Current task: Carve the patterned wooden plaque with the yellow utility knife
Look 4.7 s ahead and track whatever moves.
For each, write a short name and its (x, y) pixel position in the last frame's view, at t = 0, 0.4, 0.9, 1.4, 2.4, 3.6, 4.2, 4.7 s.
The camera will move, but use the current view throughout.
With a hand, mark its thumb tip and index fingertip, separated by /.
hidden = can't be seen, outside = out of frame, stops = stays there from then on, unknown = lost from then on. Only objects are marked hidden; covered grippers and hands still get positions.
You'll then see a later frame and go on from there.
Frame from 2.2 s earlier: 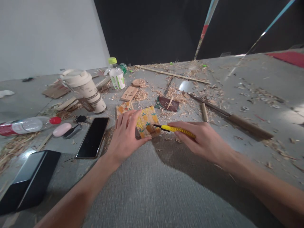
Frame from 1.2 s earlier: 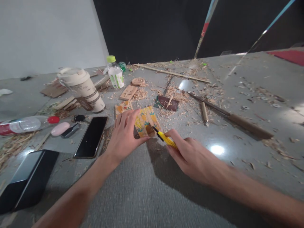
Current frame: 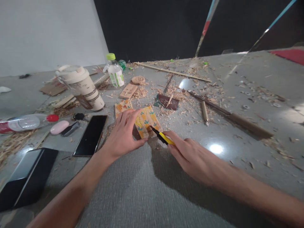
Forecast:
yellow and black utility knife: (166, 139) (170, 149) (171, 152) (171, 150) (166, 142) (173, 142) (173, 130) (167, 138)
left hand: (146, 137)/(143, 110) (148, 136)/(143, 110) (149, 135)/(142, 109) (151, 136)/(141, 109) (154, 137)/(144, 110) (154, 138)/(144, 110) (150, 139)/(146, 112) (148, 138)/(145, 112)
right hand: (170, 148)/(164, 138) (170, 153)/(164, 151) (170, 159)/(165, 158) (170, 155)/(163, 149) (166, 148)/(162, 144) (177, 146)/(172, 143) (177, 133)/(170, 128) (172, 144)/(160, 128)

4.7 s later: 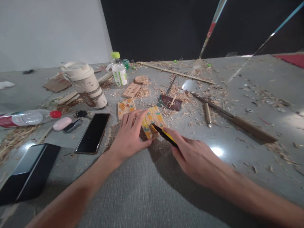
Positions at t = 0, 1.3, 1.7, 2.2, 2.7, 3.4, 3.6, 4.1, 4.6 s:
yellow and black utility knife: (170, 138) (173, 137) (175, 133) (176, 130) (171, 137) (171, 136) (172, 137) (177, 132) (179, 128)
left hand: (150, 138)/(148, 111) (153, 138)/(149, 111) (153, 139)/(151, 111) (152, 139)/(151, 111) (155, 140)/(151, 111) (156, 140)/(151, 112) (155, 141)/(150, 112) stops
right hand: (175, 144)/(163, 129) (180, 144)/(166, 131) (177, 135)/(169, 127) (179, 132)/(171, 124) (174, 141)/(169, 140) (174, 141)/(171, 141) (174, 141)/(171, 145) (179, 134)/(171, 127) (182, 130)/(175, 124)

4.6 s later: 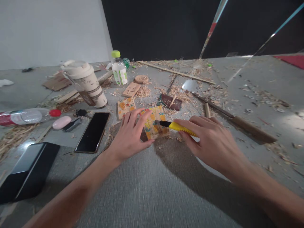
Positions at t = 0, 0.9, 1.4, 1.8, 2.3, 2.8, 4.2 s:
yellow and black utility knife: (179, 128) (176, 134) (180, 128) (180, 151) (173, 143) (174, 141) (174, 144)
right hand: (182, 130)/(175, 124) (174, 137)/(168, 130) (181, 130)/(176, 128) (172, 134)/(168, 132) (172, 141)/(168, 136) (173, 143)/(170, 137) (173, 147)/(172, 146)

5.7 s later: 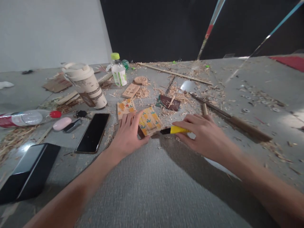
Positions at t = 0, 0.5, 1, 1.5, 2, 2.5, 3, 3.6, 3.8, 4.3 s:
yellow and black utility knife: (178, 130) (174, 133) (178, 129) (184, 125) (178, 131) (185, 126) (188, 118) (185, 120) stops
right hand: (178, 131)/(173, 127) (174, 134)/(168, 130) (178, 131)/(172, 127) (183, 126)/(178, 123) (176, 133)/(170, 128) (183, 127)/(178, 124) (189, 120)/(183, 116) (187, 122)/(181, 118) (187, 122)/(181, 119) (185, 122)/(180, 118)

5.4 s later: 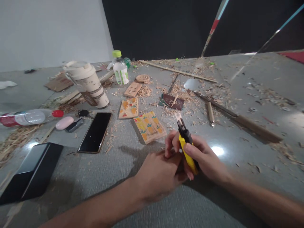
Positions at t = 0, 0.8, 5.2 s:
yellow and black utility knife: (187, 147) (192, 141) (204, 155)
left hand: (187, 174)/(184, 161) (190, 169)/(187, 158) (182, 164)/(171, 159)
right hand: (183, 144)/(176, 154) (198, 131)/(185, 148) (213, 139)/(199, 165)

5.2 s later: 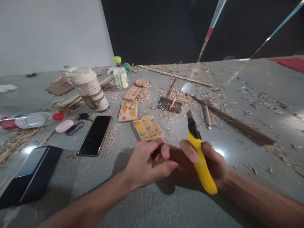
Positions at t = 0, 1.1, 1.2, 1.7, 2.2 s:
yellow and black utility knife: (199, 156) (193, 158) (192, 158) (197, 158) (202, 160)
left hand: (179, 165)/(169, 161) (181, 163)/(173, 174) (181, 160)/(177, 165) (173, 178)/(168, 175) (175, 180)/(175, 184)

